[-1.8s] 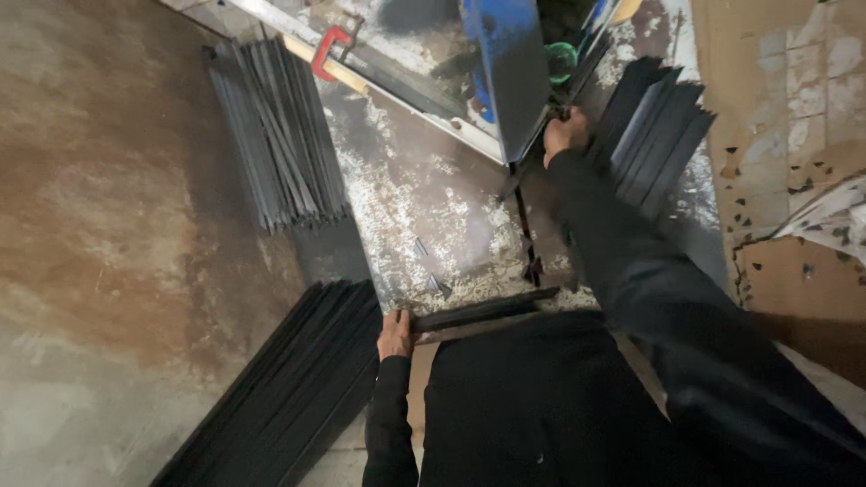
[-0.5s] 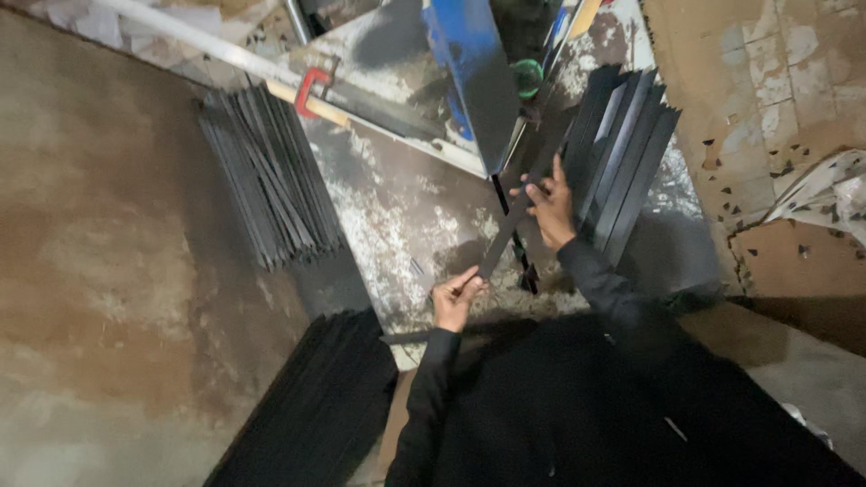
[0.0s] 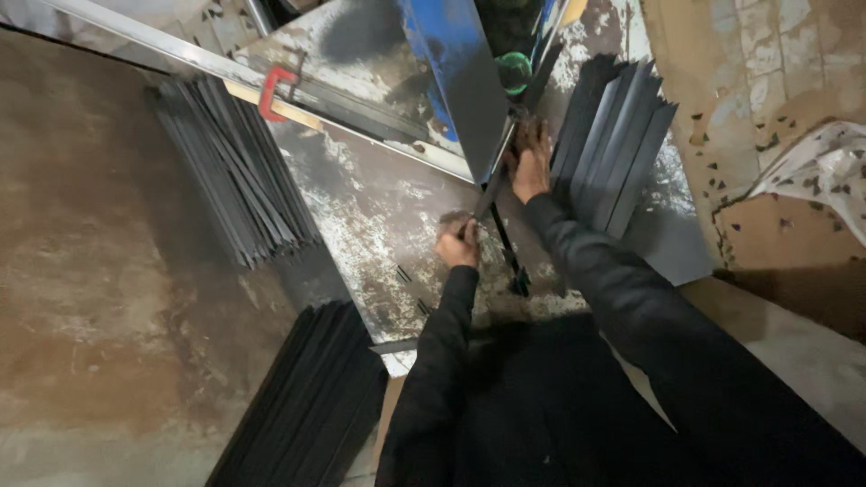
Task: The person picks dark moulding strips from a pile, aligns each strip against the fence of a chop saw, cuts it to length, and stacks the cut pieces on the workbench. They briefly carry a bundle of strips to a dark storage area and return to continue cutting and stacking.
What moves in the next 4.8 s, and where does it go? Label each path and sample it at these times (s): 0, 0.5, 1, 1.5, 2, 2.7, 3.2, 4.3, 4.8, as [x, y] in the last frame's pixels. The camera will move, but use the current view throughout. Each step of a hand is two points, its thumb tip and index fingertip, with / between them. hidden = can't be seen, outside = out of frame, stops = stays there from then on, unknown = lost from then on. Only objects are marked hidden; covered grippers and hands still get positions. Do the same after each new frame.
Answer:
short dark moulding strip: [514, 141] [526, 122] [527, 127] [521, 89] [531, 79] [524, 124] [637, 150] [654, 144] [654, 144]
short dark moulding strip: [447, 341] [447, 341] [447, 341] [447, 341] [447, 341] [447, 341] [454, 341] [514, 149] [522, 128]
left hand: [476, 204]/[465, 199] [482, 187]/[476, 186] [472, 196]/[469, 194] [388, 315]/[384, 316] [390, 323]/[383, 297] [392, 366]/[391, 356] [400, 389]/[398, 386] [474, 211]/[467, 214] [479, 197]/[476, 195]
right hand: [500, 136]/[513, 89] [511, 121]/[523, 69] [493, 163]/[523, 67] [480, 118]/[510, 22] [471, 102]/[486, 26] [520, 143]/[538, 120] [638, 151]/[656, 142] [504, 144]/[518, 99] [505, 122]/[515, 78]

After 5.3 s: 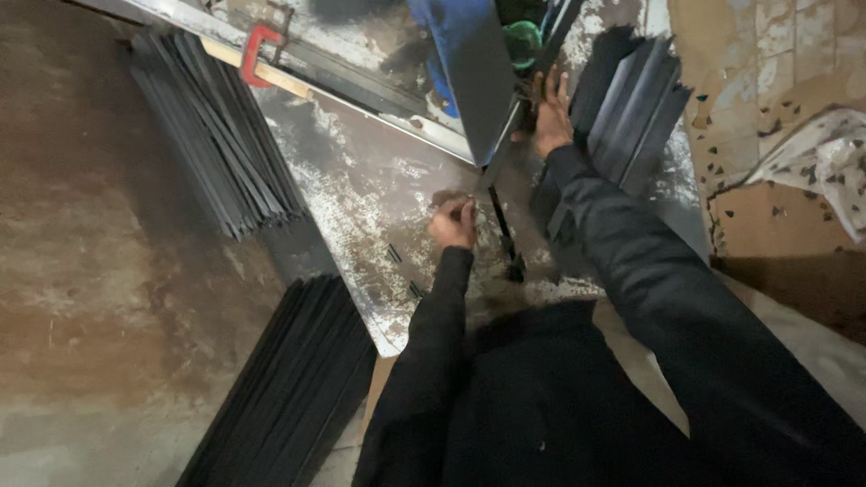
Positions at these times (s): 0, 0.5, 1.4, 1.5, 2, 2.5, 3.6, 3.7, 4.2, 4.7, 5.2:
short dark moulding strip: [530, 95] [520, 57] [533, 85] [536, 91] [512, 141] [688, 296] [634, 283] [633, 264] [648, 196] [650, 183] hidden
bundle of short dark moulding strips: [624, 119] [624, 119] [624, 119] [624, 119] [624, 119] [624, 119] [624, 119] [624, 119] [624, 119] [635, 152] [630, 142]
left hand: [473, 186]/[466, 186] [391, 311]/[387, 308] [401, 323]/[396, 316] [402, 328]/[397, 321] [436, 289]/[394, 253] [540, 311]/[525, 269] [588, 346]/[596, 318] [590, 327]/[594, 316] [636, 247]/[635, 230] [614, 190]/[606, 171] [632, 150]/[568, 113]
right hand: [496, 139]/[533, 39] [486, 98]/outside [523, 121]/[540, 70] [522, 123]/[541, 81] [506, 133]/[517, 112] [678, 308]/[677, 304] [644, 280]/[645, 270] [653, 249]/[656, 237] [677, 156]/[682, 137] [670, 143]/[690, 124] [644, 128]/[642, 139]

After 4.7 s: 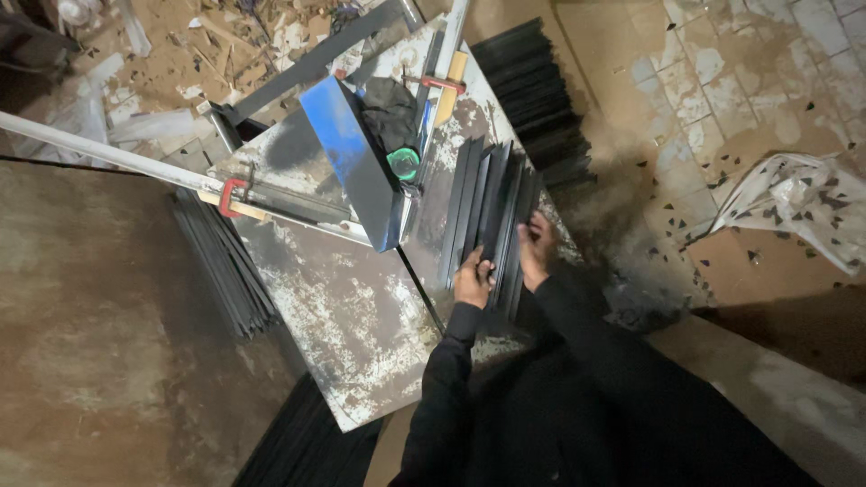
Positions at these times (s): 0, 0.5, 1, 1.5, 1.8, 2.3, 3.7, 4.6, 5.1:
bundle of short dark moulding strips: [489, 225] [493, 217] [498, 215] [491, 219] [491, 211] [472, 216] [600, 295] [669, 127] [580, 113]
left hand: [490, 256]/[486, 241] [499, 222]/[446, 202] [520, 227]/[482, 208] [522, 243]/[465, 213] [519, 243]/[491, 217] [504, 234]/[475, 205] [582, 367]/[554, 307] [649, 155]/[647, 111] [573, 127]/[577, 98]
right hand: [517, 214]/[533, 197] [502, 204]/[519, 212] [480, 215]/[486, 213] [476, 232]/[483, 219] [469, 235]/[496, 197] [476, 239]/[502, 191] [578, 342]/[562, 312] [642, 133]/[621, 140] [581, 105]/[569, 109]

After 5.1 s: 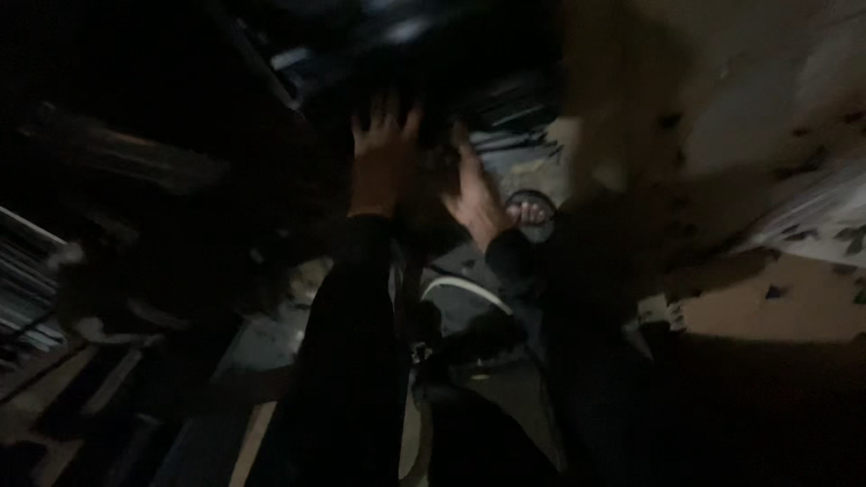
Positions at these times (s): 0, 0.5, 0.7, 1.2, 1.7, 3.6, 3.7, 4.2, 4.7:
bundle of short dark moulding strips: [440, 101] [432, 250] [432, 250] [432, 250] [432, 250] hidden hidden hidden hidden
left hand: [439, 105]/[444, 14] [458, 140]/[396, 81] [513, 324]/[461, 267] outside unknown
right hand: [445, 71]/[416, 59] [494, 137]/[449, 139] [614, 254]/[549, 238] outside outside outside outside outside unknown

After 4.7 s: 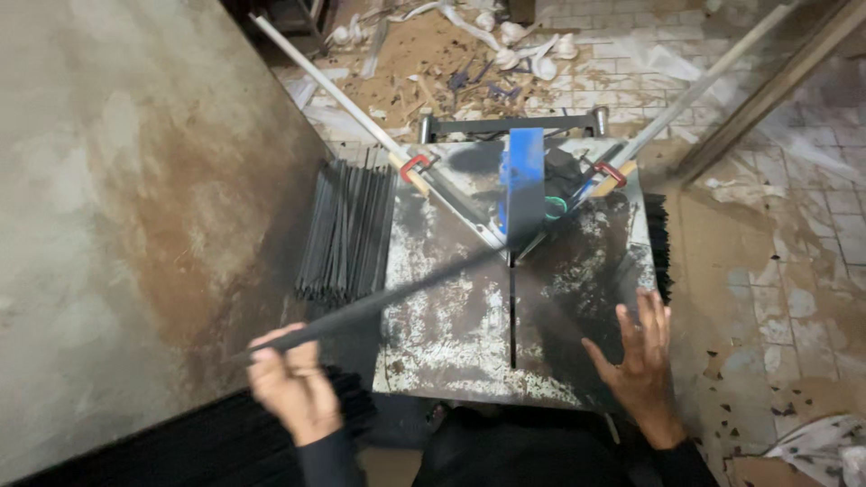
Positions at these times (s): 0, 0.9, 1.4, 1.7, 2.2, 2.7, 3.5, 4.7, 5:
long dark moulding strip: [426, 281] [575, 379] [570, 350] [567, 346] [561, 334] [566, 349] [641, 385] [534, 318] [531, 312]
short mitred dark moulding piece: hidden hidden hidden hidden hidden hidden [458, 220] [439, 285] [439, 285]
left hand: [261, 356]/[277, 344] [470, 277]/[453, 243] [478, 263]/[458, 231] [480, 263]/[458, 231] [482, 261]/[455, 226] [488, 274]/[458, 239] [477, 250]/[455, 219] [486, 261]/[459, 234] [483, 257]/[454, 227]
right hand: [589, 340]/[619, 303] [596, 411]/[601, 391] [595, 382]/[595, 363] [589, 381]/[586, 362] [573, 359]/[572, 350] [603, 392]/[605, 378] [631, 379]/[639, 366] [582, 374]/[583, 358] [569, 358]/[572, 347]

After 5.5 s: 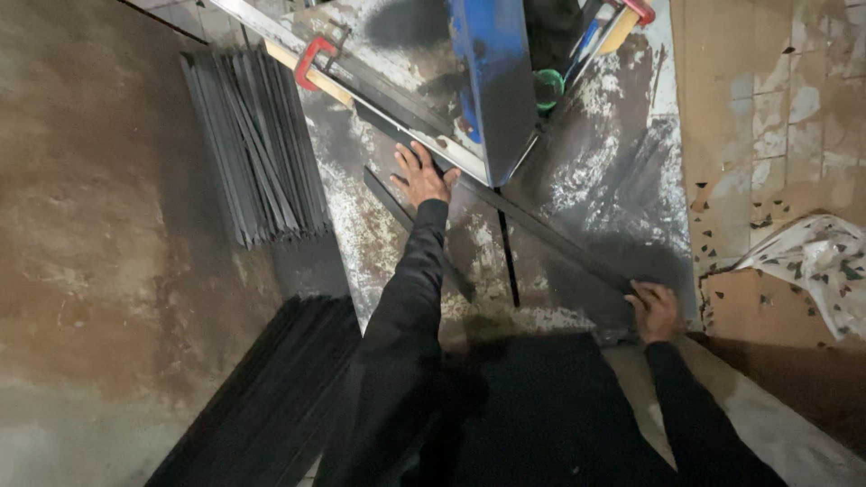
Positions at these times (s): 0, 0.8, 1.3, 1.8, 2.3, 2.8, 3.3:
long dark moulding strip: [521, 219] [596, 281] [482, 225] [456, 191] [446, 185] [424, 137] [415, 181]
short mitred dark moulding piece: hidden [436, 233] [431, 250] stops
left hand: [464, 168]/[409, 132] [462, 250]/[425, 214] [491, 242]/[460, 213] [467, 190]/[424, 161] [479, 205]/[430, 166] [472, 162]/[416, 123] [460, 207]/[420, 169]
right hand: [621, 288]/[629, 273] [639, 312]/[640, 300] [535, 265]/[548, 250] [519, 230]/[524, 227] [514, 225]/[520, 226] [649, 249]/[647, 259] [630, 261]/[632, 263]

